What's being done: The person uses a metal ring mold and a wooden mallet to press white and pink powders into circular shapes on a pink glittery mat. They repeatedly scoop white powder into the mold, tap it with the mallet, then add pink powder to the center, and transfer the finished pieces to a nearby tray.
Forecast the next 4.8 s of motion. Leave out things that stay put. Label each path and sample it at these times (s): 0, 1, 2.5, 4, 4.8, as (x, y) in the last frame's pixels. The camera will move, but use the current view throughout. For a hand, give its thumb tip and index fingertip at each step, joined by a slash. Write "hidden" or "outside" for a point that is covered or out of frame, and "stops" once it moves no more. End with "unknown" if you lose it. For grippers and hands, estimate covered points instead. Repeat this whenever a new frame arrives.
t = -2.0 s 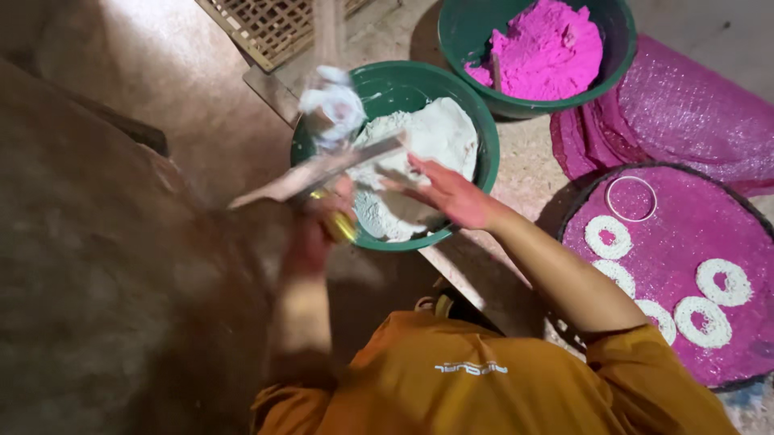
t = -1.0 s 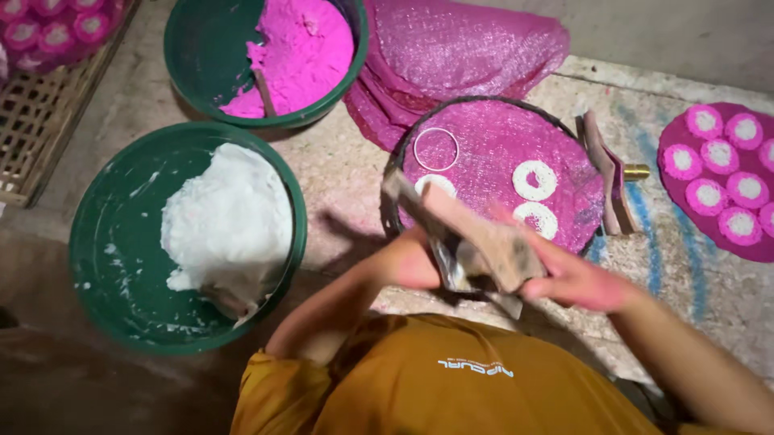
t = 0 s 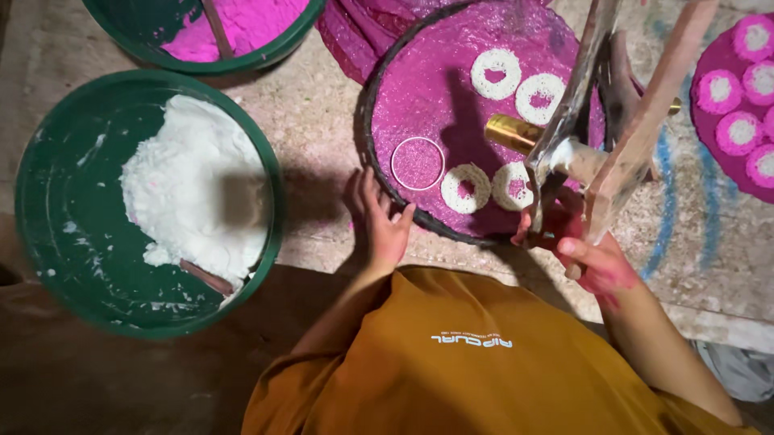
wooden dough press with brass nozzle and white plunger: (583, 157) (474, 176) (484, 141) (567, 132) (539, 100)
left hand: (413, 209)/(371, 171) (353, 98)/(387, 80) (378, 96)/(405, 78) (489, 63)/(526, 37) (443, 28)/(462, 52)
right hand: (566, 248)/(540, 194) (532, 181)/(513, 213) (537, 158)/(545, 173) (617, 166)/(584, 205) (566, 114)/(586, 132)

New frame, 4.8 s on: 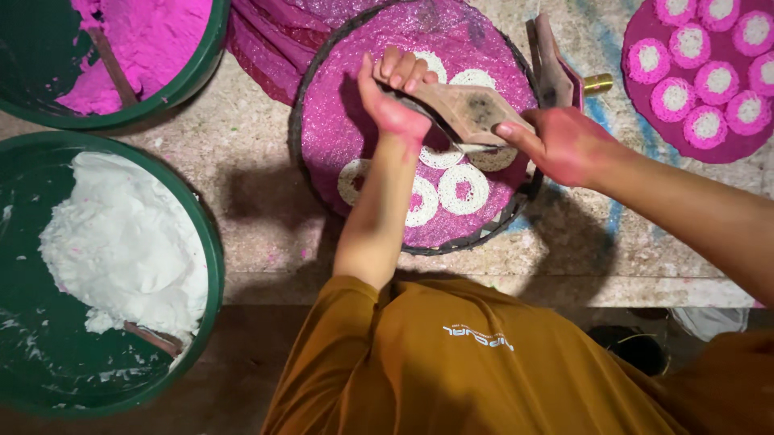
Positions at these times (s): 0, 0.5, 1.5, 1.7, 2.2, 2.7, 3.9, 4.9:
wooden dough press with brass nozzle and white plunger: (472, 117) (459, 131) (639, 159) (624, 157) (418, 317) outside outside (56, 367)
thin white ring mold: (440, 144) (422, 139) (393, 131) (395, 133) (377, 130) stops
flat wooden spatula with white dough on its tip: (152, 338) (152, 338) (152, 338) (152, 338) (152, 338) (152, 338) hidden (143, 272)
left hand: (364, 54)/(387, 78) (360, 66)/(384, 86) (401, 162)/(386, 90) (401, 165)/(386, 96) (430, 313)/(438, 284) outside outside (91, 359)/(9, 336)
right hand: (499, 130)/(524, 141) (495, 137)/(513, 160) (680, 210)/(614, 205) (663, 211)/(597, 211) (480, 368)/(500, 297) outside (90, 340)/(90, 331) (107, 330)/(67, 322)

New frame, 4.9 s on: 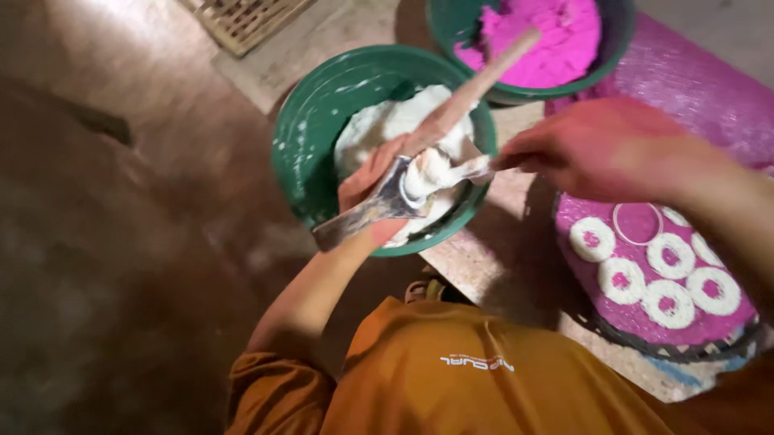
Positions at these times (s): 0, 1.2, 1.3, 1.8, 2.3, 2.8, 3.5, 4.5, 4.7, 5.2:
wooden dough press with brass nozzle and white plunger: (405, 181) (397, 134) (391, 129) (357, 103) (554, 230) (660, 310) outside outside (750, 286) (740, 244)
thin white ring mold: (637, 221) (637, 221) (637, 221) (637, 221) (637, 221) (637, 221) (637, 221) (651, 243) (661, 243) (691, 244)
round dark tray lined with a pink mat: (663, 254) (663, 254) (663, 254) (663, 254) (663, 254) (663, 254) (654, 228) (689, 237) stops
flat wooden spatula with white dough on its tip: (466, 172) (446, 176) (436, 195) (427, 187) (397, 186) stops
left hand: (427, 195)/(407, 143) (412, 133)/(388, 96) (414, 126)/(393, 87) (337, 93)/(339, 61) (536, 269)/(560, 235) (657, 336)/(684, 325) (594, 155)/(602, 142) (656, 272)/(670, 249) (733, 194)/(750, 191) (679, 144)/(694, 155)
right hand: (530, 188)/(487, 165) (481, 211)/(469, 168) (486, 229)/(468, 193) (468, 218)/(455, 198) (737, 161)/(697, 75) (677, 341)/(707, 311) outside/(764, 334) outside outside/(714, 328) outside/(736, 318)

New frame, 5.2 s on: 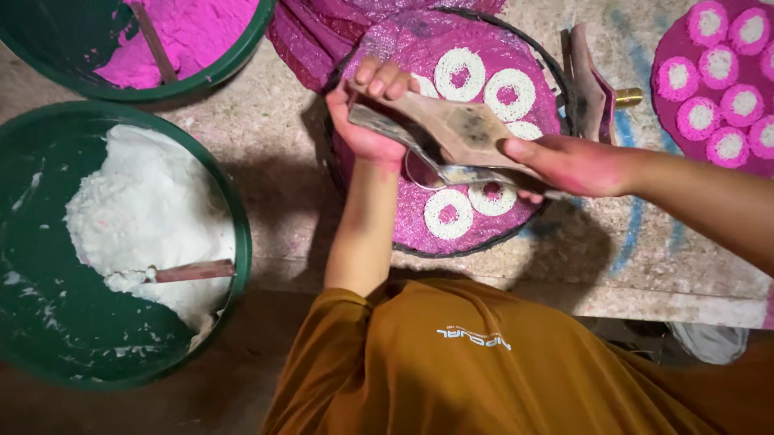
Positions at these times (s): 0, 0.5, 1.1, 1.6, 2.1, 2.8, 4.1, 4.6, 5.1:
wooden dough press with brass nozzle and white plunger: (460, 139) (460, 134) (451, 143) (572, 114) (611, 132) (420, 143) (393, 129) (539, 100) (584, 129)
thin white ring mold: (429, 166) (429, 166) (429, 166) (432, 163) (398, 143) (365, 151) (365, 151) (374, 145) (382, 204)
left hand: (345, 82)/(362, 85) (355, 92)/(369, 92) (352, 87)/(368, 92) (424, 180)/(424, 110) (408, 169)/(392, 105) (276, 86)/(325, 81) (276, 88)/(301, 102) (389, 172)/(365, 105) (396, 232)/(373, 166)
right hand: (511, 143)/(512, 192) (493, 147)/(515, 179) (485, 152)/(501, 185) (632, 151)/(577, 169) (678, 179)/(590, 175) (459, 144)/(460, 188) (421, 129)/(445, 147) (585, 131)/(543, 142) (628, 172)/(572, 177)

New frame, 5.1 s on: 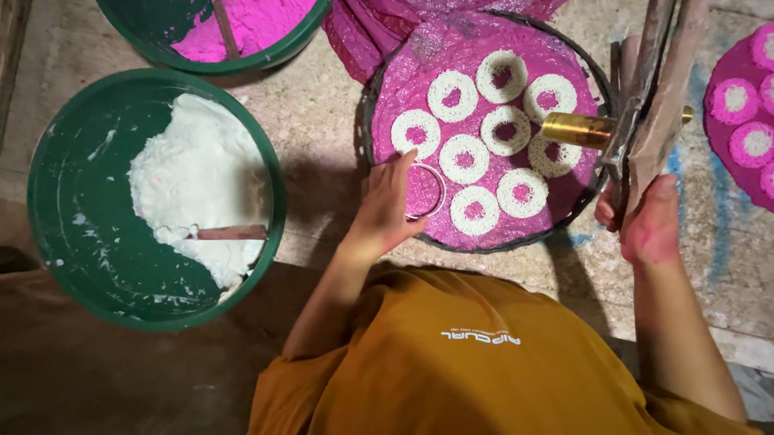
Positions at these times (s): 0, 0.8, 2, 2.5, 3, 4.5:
wooden dough press with brass nozzle and white plunger: (635, 130) (474, 225) (73, 391) (44, 328) (28, 325) (116, 272)
flat wooden spatula with white dough on its tip: (227, 233) (227, 233) (227, 233) (150, 237) (204, 249) (156, 257)
left hand: (428, 220)/(412, 152) (452, 236)/(459, 175) (93, 424)/(134, 384) (79, 307)/(29, 311) (67, 300)/outside (145, 257)/(76, 227)
right hand: (679, 177)/(617, 180) (516, 285)/(530, 239) (69, 226)/(48, 237) (164, 242)/(147, 219) (212, 234)/(176, 263) (138, 278)/(96, 277)

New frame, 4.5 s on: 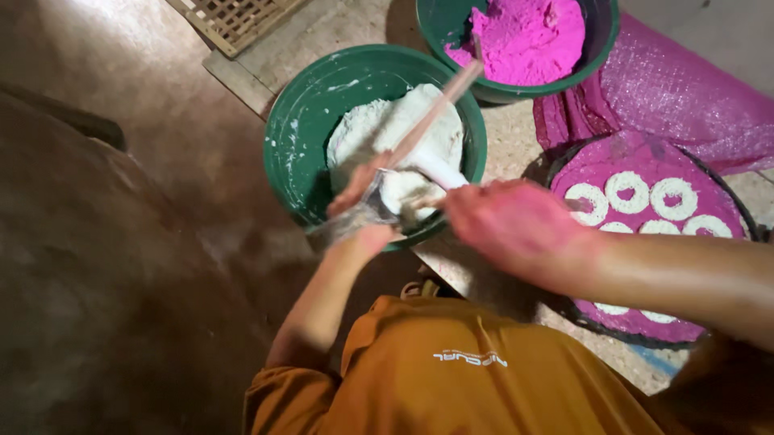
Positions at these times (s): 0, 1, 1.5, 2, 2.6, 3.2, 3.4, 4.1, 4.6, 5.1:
wooden dough press with brass nozzle and white plunger: (381, 193) (342, 143) (498, 209) (656, 351) (747, 328) (671, 274) (670, 275) (652, 266) outside outside
thin white ring mold: (584, 268) (584, 268) (584, 268) (584, 268) (584, 268) (584, 268) (584, 268) (584, 268) (591, 271) (534, 264)
flat wooden spatula with white dough on its tip: (429, 202) (403, 191) (427, 179) stops
left hand: (409, 196)/(384, 146) (375, 147)/(324, 103) (484, 250)/(516, 240) (641, 378)/(660, 350) (699, 283)/outside (576, 168)/(600, 187) (577, 176)/(595, 194) (575, 165)/(592, 185) (624, 309)/(623, 238) (584, 297)/(571, 251)
right hand: (477, 215)/(452, 196) (438, 220)/(425, 197) (617, 160)/(534, 113) (720, 405)/(750, 381) outside/(719, 367) (716, 297)/(687, 341) (712, 296)/(707, 355) (688, 298)/(661, 319) outside outside

